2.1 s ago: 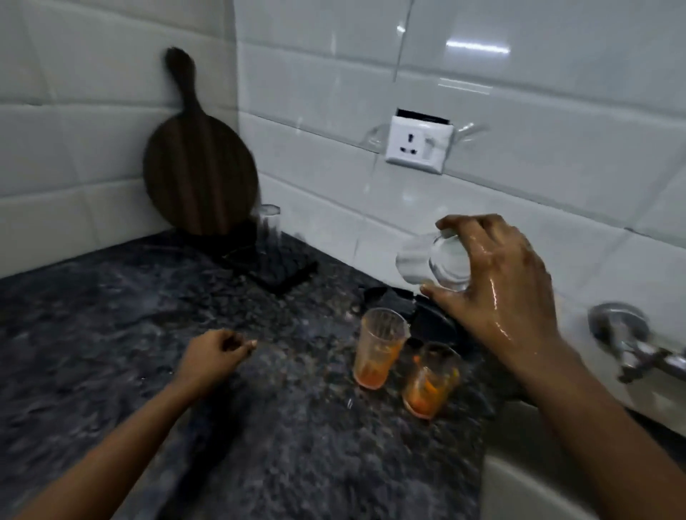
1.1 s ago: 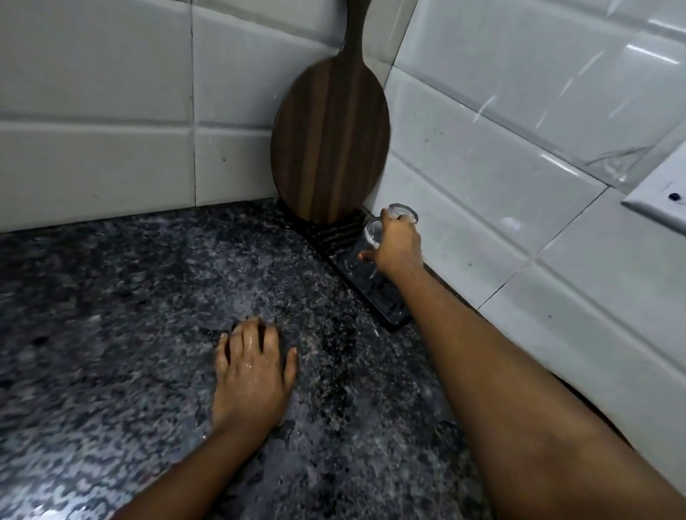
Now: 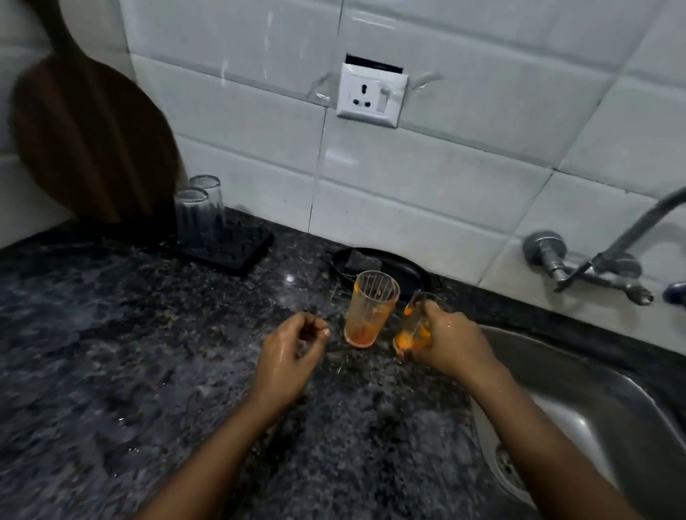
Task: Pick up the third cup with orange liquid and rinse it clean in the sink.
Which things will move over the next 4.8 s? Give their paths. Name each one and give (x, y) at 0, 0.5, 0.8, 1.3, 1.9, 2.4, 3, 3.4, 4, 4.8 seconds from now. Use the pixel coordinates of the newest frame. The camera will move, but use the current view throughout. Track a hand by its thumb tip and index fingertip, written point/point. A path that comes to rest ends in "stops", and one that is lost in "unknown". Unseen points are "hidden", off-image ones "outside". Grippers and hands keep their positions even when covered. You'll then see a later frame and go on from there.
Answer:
clear drinking glass: (415, 326) (471, 353) (659, 390) outside (684, 356) (664, 396) (612, 409) (615, 401) (644, 390) outside
left hand: (326, 331)/(326, 330) (403, 370)/(403, 380) (527, 394)/(531, 403) (604, 271)/(560, 291) (567, 293)/(575, 316) (544, 397)/(549, 414) (528, 432)/(540, 451) (566, 379)/(578, 387) (617, 366)/(602, 347) (668, 318)/(664, 342)
right hand: (402, 346)/(420, 307) (463, 336)/(487, 366) (646, 361)/(673, 397) (665, 339)/outside (644, 341)/(662, 325) (640, 387)/(627, 353) (588, 376)/(562, 382) (583, 407)/(585, 383) (602, 375)/(601, 334) (659, 391)/(617, 344)

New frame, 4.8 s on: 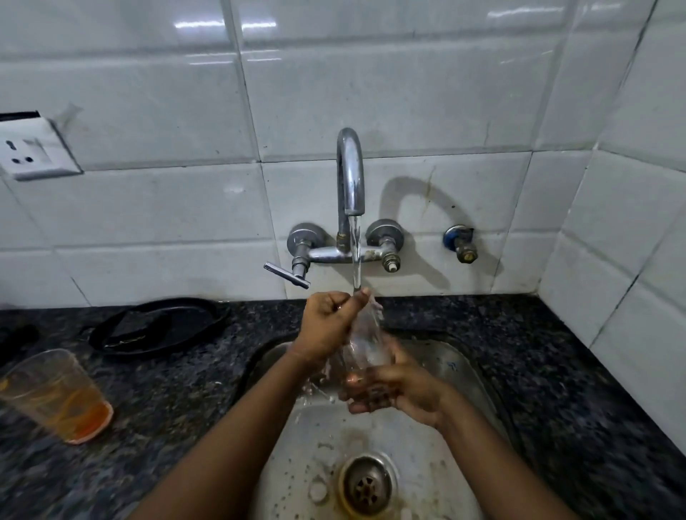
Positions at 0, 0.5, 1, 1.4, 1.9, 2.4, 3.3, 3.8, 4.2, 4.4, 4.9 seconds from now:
clear drinking glass: (366, 348) (363, 347) (357, 354) (366, 343) (361, 336) (381, 326) (370, 318) (357, 317) (364, 318) (368, 325) (373, 330)
left hand: (367, 287)/(357, 319) (366, 299)/(349, 317) (362, 309)/(354, 324) (375, 307)/(360, 330) (345, 361)/(391, 337) (353, 368)/(366, 330) (380, 278)/(374, 305) (314, 266)/(335, 276) (358, 313)/(361, 309) (365, 344)/(378, 341) (376, 292)/(377, 311)
right hand: (344, 385)/(352, 329) (342, 391)/(346, 357) (343, 396)/(342, 373) (355, 386)/(357, 353) (375, 354)/(361, 304) (407, 317)/(389, 284) (357, 342)/(378, 306) (334, 355)/(363, 320) (352, 354)/(372, 305) (365, 356)/(373, 298) (362, 372)/(388, 301)

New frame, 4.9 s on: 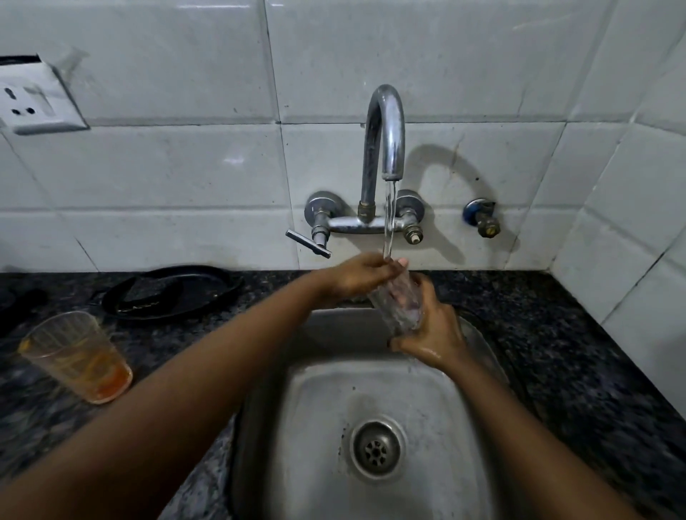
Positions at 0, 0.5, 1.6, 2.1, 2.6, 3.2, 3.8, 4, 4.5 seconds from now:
clear drinking glass: (397, 300) (389, 316) (384, 303) (386, 317) (357, 303) (404, 305) (374, 308) (367, 301) (356, 311)
chrome tap lever handle: (308, 243) (308, 243) (308, 243) (308, 243) (308, 243) (308, 243) (308, 243) (306, 242) (320, 223)
left hand: (404, 262)/(402, 282) (385, 254)/(376, 282) (351, 239)/(384, 250) (360, 285)/(380, 293) (346, 283)/(343, 273) (372, 280)/(400, 295) (330, 269)/(339, 267) (327, 244)/(294, 245) (318, 251)/(318, 198)
right hand: (384, 341)/(411, 273) (367, 345)/(380, 306) (366, 348)/(380, 299) (392, 344)/(386, 294) (380, 281)/(366, 300) (423, 295)/(426, 280) (366, 348)/(386, 299) (368, 331)/(377, 279) (371, 325)/(361, 278)

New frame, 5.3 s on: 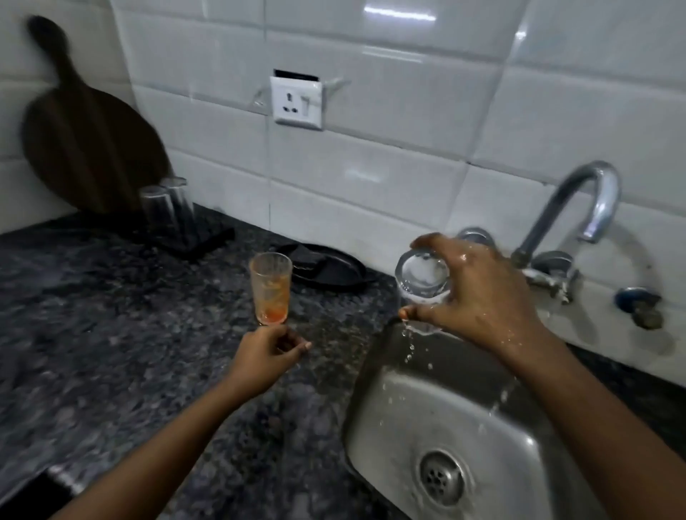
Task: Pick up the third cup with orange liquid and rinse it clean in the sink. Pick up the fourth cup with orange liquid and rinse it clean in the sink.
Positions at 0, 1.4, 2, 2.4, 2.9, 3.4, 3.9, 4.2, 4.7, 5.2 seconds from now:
clear drinking glass: (423, 287) (205, 209) stops
tall ribbed clear glass: (271, 288) (271, 288) (271, 288) (287, 301) (522, 380) (533, 334) (518, 336) (513, 346) (524, 346) (513, 366)
left hand: (309, 344)/(300, 350) (141, 282)/(134, 284) (139, 276)/(142, 282) (228, 305)/(228, 305) (414, 302)/(416, 323) (481, 258)/(457, 281) (456, 286)/(470, 317) (479, 330)/(488, 352) (504, 339)/(518, 354) (502, 326)/(503, 325)
right hand: (397, 315)/(409, 245) (205, 208)/(201, 187) (204, 260)/(236, 238) (270, 294)/(294, 305) (500, 359)/(542, 384) (526, 315)/(558, 296) (514, 315)/(537, 290) (506, 327)/(522, 307) (506, 333)/(541, 312) (519, 379)/(524, 340)

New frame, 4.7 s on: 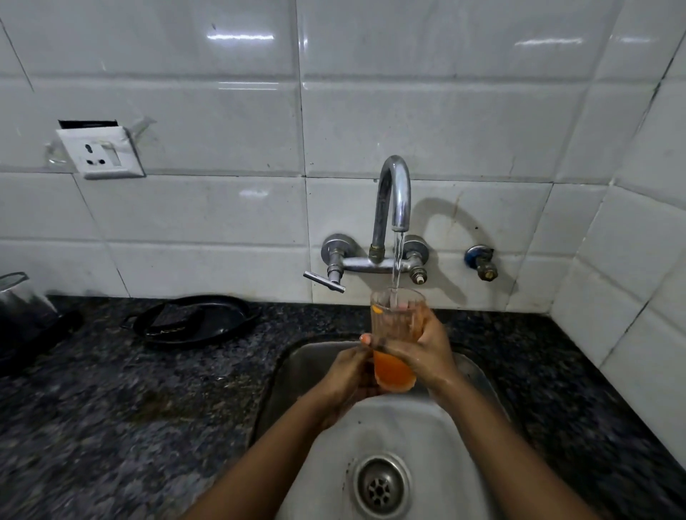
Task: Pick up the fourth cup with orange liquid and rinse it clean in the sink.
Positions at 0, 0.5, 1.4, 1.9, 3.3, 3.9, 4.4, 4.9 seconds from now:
tall ribbed clear glass: (396, 339) (400, 356) (392, 339) (392, 338) (407, 342) (403, 321) (400, 326) (391, 330)
left hand: (375, 340)/(393, 348) (371, 327)/(374, 326) (400, 349)/(400, 344) (396, 294)/(391, 317) (382, 336)/(395, 338) (418, 330)/(415, 326) (402, 274)/(402, 290) (403, 275)/(396, 301)
right hand: (365, 339)/(396, 304) (402, 371)/(397, 331) (384, 353)/(384, 312) (364, 360)/(400, 293) (442, 342)/(424, 309) (398, 353)/(400, 296) (371, 356)/(404, 284) (369, 357)/(410, 283)

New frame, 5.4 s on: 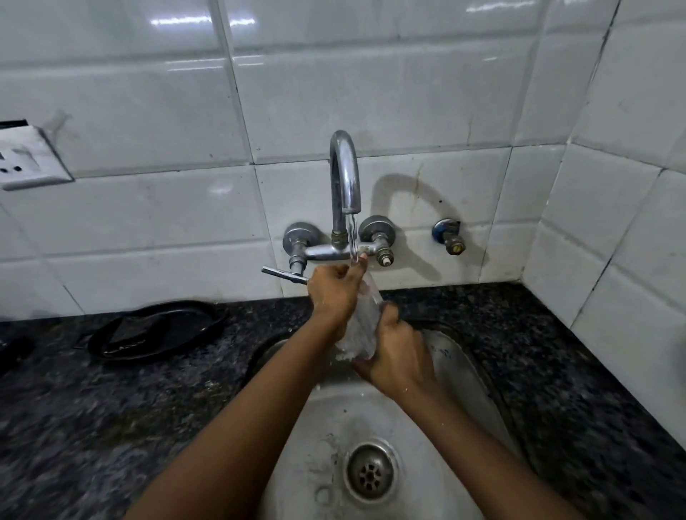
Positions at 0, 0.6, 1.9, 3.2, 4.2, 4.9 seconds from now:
tall ribbed clear glass: (360, 316) (372, 300) (376, 320) (368, 322) (319, 325) (380, 322)
left hand: (365, 253)/(367, 283) (393, 279)/(379, 290) (379, 335)/(381, 330) (342, 278)/(359, 288) (291, 304)/(304, 306) (334, 286)/(345, 292)
right hand: (344, 352)/(380, 311) (357, 328)/(376, 292) (384, 360)/(368, 299) (376, 354)/(370, 298) (327, 286)/(331, 292) (363, 362)/(386, 315)

